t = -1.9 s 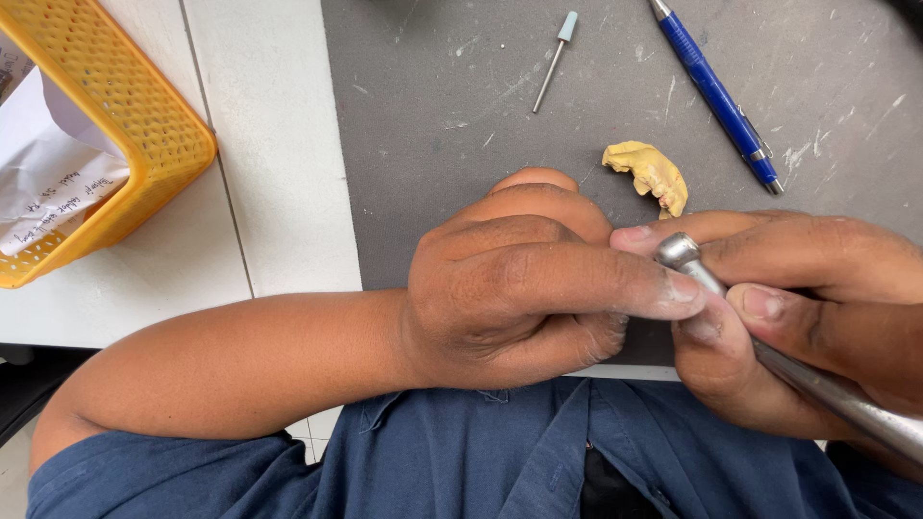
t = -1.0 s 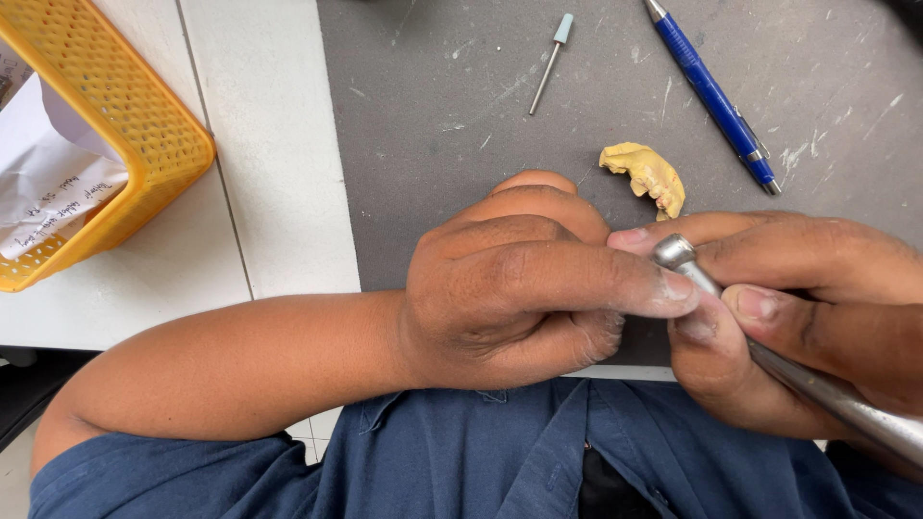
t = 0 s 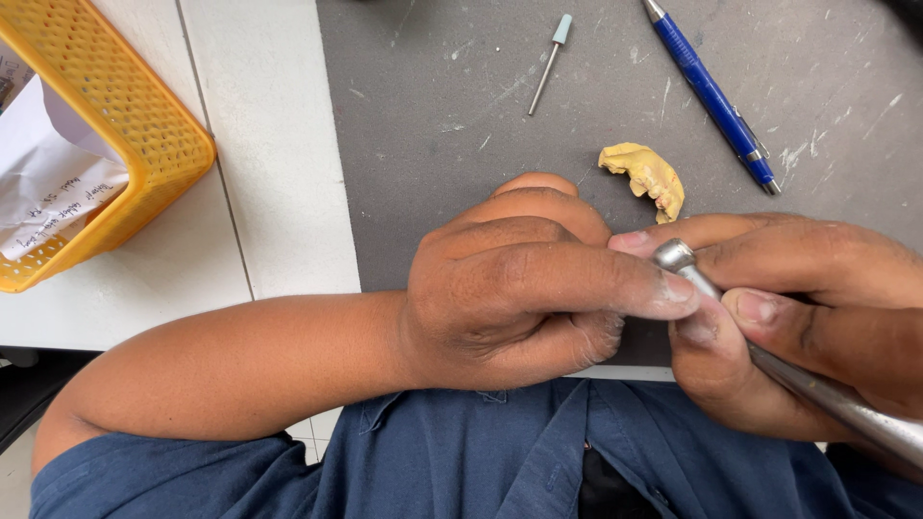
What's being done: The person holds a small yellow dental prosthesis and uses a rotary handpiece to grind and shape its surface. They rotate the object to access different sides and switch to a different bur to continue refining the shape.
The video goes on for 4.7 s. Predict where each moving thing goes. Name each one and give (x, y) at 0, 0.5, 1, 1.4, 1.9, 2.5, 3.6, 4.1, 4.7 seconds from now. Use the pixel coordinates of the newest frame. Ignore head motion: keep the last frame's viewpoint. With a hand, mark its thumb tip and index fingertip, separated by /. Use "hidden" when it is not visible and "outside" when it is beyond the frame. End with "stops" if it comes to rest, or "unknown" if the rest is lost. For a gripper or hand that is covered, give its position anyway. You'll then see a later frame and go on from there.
small yellowish dental crown: hidden hidden (649, 282) (638, 279) (631, 276) (627, 273) (630, 278) (635, 289) (633, 289)
silver rotary dental handpiece: (799, 381) (820, 374) (837, 363) (805, 377) (790, 374) (787, 374) (791, 379) (808, 376) (800, 385)
left hand: (627, 317)/(661, 296) (632, 328)/(644, 279) (634, 319)/(618, 118) (618, 304)/(604, 118) (617, 298)/(619, 133) (621, 295)/(638, 145) (610, 296)/(648, 154) (625, 314)/(663, 217) (617, 307)/(666, 192)
right hand: (692, 310)/(673, 277) (720, 306)/(737, 275) (743, 303)/(775, 254) (696, 317)/(711, 292) (679, 310)/(697, 285) (676, 303)/(684, 273) (674, 304)/(682, 292) (695, 314)/(723, 281) (690, 315)/(734, 292)

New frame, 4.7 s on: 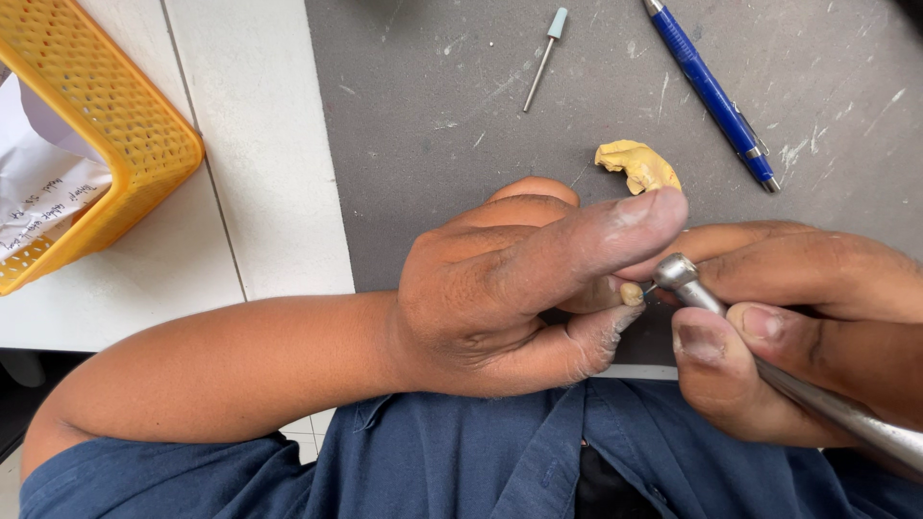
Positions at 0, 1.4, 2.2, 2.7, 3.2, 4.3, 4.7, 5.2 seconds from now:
left hand: (614, 310)/(665, 196) (620, 310)/(659, 190) (625, 309)/(670, 196) (613, 306)/(661, 235) (601, 295)/(666, 243) (628, 299)/(671, 240) (626, 313)/(648, 174) (622, 315)/(641, 174)
right hand: (688, 318)/(733, 295) (690, 313)/(698, 288) (672, 321)/(730, 296) (688, 320)/(741, 271) (686, 323)/(707, 309) (680, 321)/(747, 294) (694, 320)/(724, 296) (701, 308)/(707, 290)

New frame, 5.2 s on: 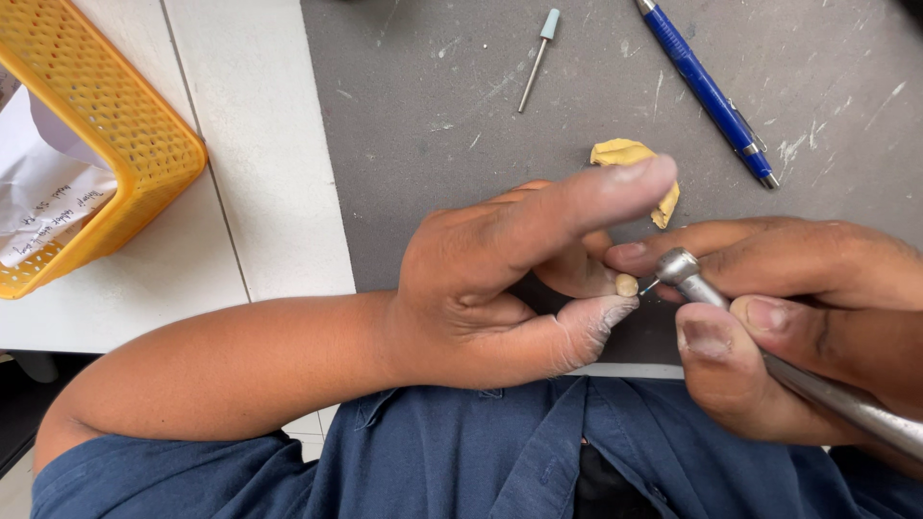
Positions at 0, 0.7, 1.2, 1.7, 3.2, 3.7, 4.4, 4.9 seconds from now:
small yellowish dental crown: (626, 285) (647, 285) (655, 275) (659, 281) stops
silver rotary dental handpiece: (800, 381) (835, 390) (834, 387) (825, 382) (804, 396) stops
left hand: (616, 312)/(630, 170) (635, 304)/(658, 108) (638, 287)/(649, 105) (640, 295)/(651, 115) (637, 300)/(659, 121) (642, 299)/(656, 125) stops
right hand: (696, 304)/(703, 286) (800, 340)/(751, 310) (726, 332)/(760, 323) (720, 315)/(757, 338) (703, 332)/(742, 311) (699, 331)/(740, 307) (692, 332)/(741, 316) (694, 329)/(736, 320)

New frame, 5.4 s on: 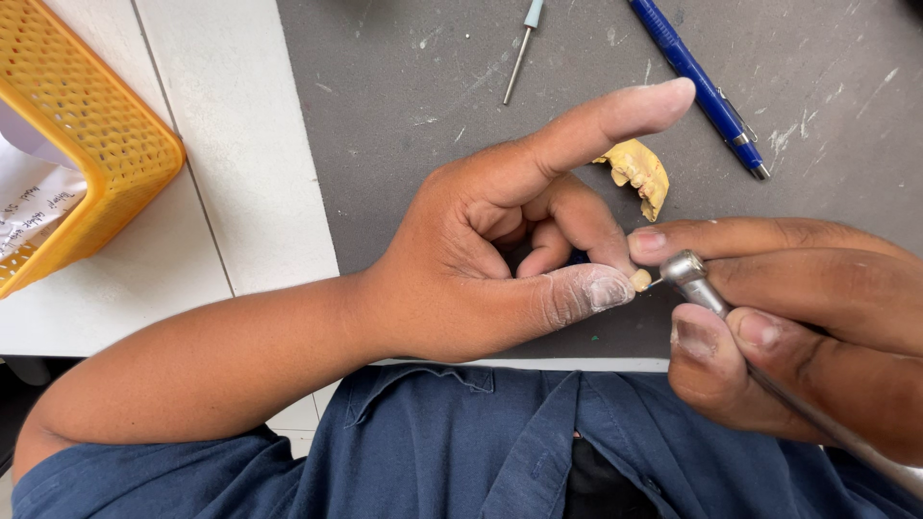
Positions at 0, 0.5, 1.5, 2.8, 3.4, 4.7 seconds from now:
left hand: (619, 294)/(634, 119) (618, 296)/(635, 122) (614, 297)/(628, 125) (614, 289)/(632, 100) stops

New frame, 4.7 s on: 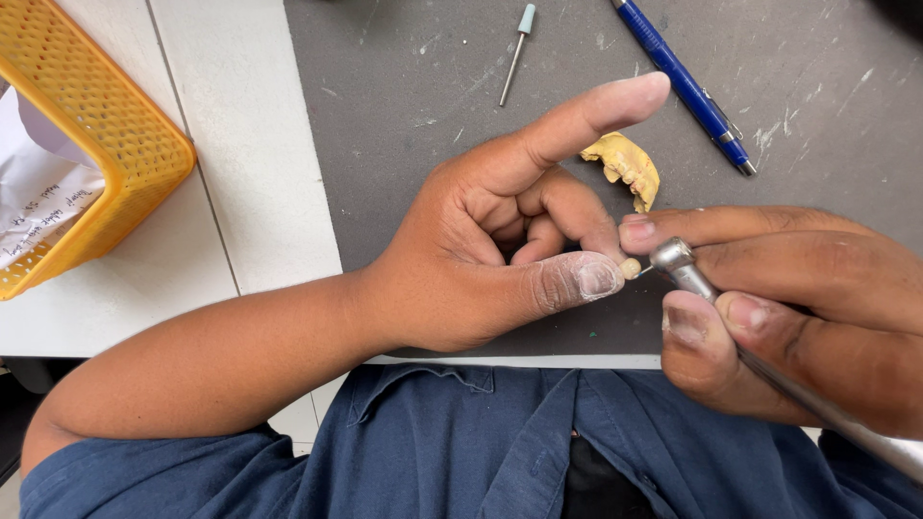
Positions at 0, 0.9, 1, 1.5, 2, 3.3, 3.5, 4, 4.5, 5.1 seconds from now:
small yellowish dental crown: (630, 268) (631, 274) (630, 273) (637, 273) (644, 282) (621, 306) (618, 308) (618, 315) (629, 315) (642, 315)
silver rotary dental handpiece: (786, 385) (790, 386) (792, 383) (829, 361) (852, 413) (785, 376) (783, 392) (780, 414) (774, 382) (790, 382)
left hand: (607, 282)/(618, 105) (607, 287)/(619, 116) (606, 288)/(617, 124) (601, 294)/(602, 179) (621, 299)/(606, 231) (621, 317)/(613, 261) (621, 321)/(621, 270) (619, 333)/(617, 295) (621, 333)/(611, 311) (652, 353)/(664, 386)
right hand: (671, 308)/(740, 295) (673, 323)/(733, 296) (677, 321)/(739, 293) (697, 271)/(694, 264) (738, 334)/(792, 306) (691, 307)/(764, 286) (684, 322)/(769, 293) (674, 336)/(740, 314) (654, 298)/(690, 324) (674, 326)/(624, 301)

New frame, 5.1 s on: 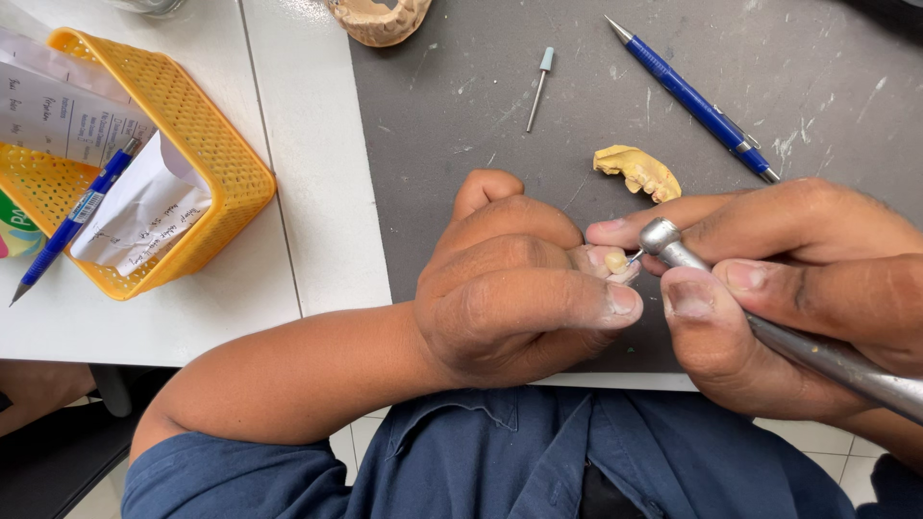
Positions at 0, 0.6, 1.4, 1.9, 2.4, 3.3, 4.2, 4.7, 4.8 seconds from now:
silver rotary dental handpiece: (790, 343) (783, 343) (780, 345) (779, 345) (779, 345) (772, 353) (772, 353) (779, 343) (778, 343)
left hand: (638, 308)/(630, 309) (639, 324)/(629, 316) (637, 328)/(631, 319) (638, 322)/(629, 316) (636, 323)/(626, 314) (635, 311)/(626, 311) (637, 311)/(622, 301) (636, 312)/(612, 292) (637, 309)/(610, 293)
right hand: (664, 292)/(624, 283) (647, 292)/(651, 302) (655, 273)/(679, 312) (657, 269)/(675, 295) (649, 285)/(651, 291) (639, 288)/(636, 289) (641, 292)/(645, 296) (666, 278)/(682, 306) (662, 285)/(676, 306)

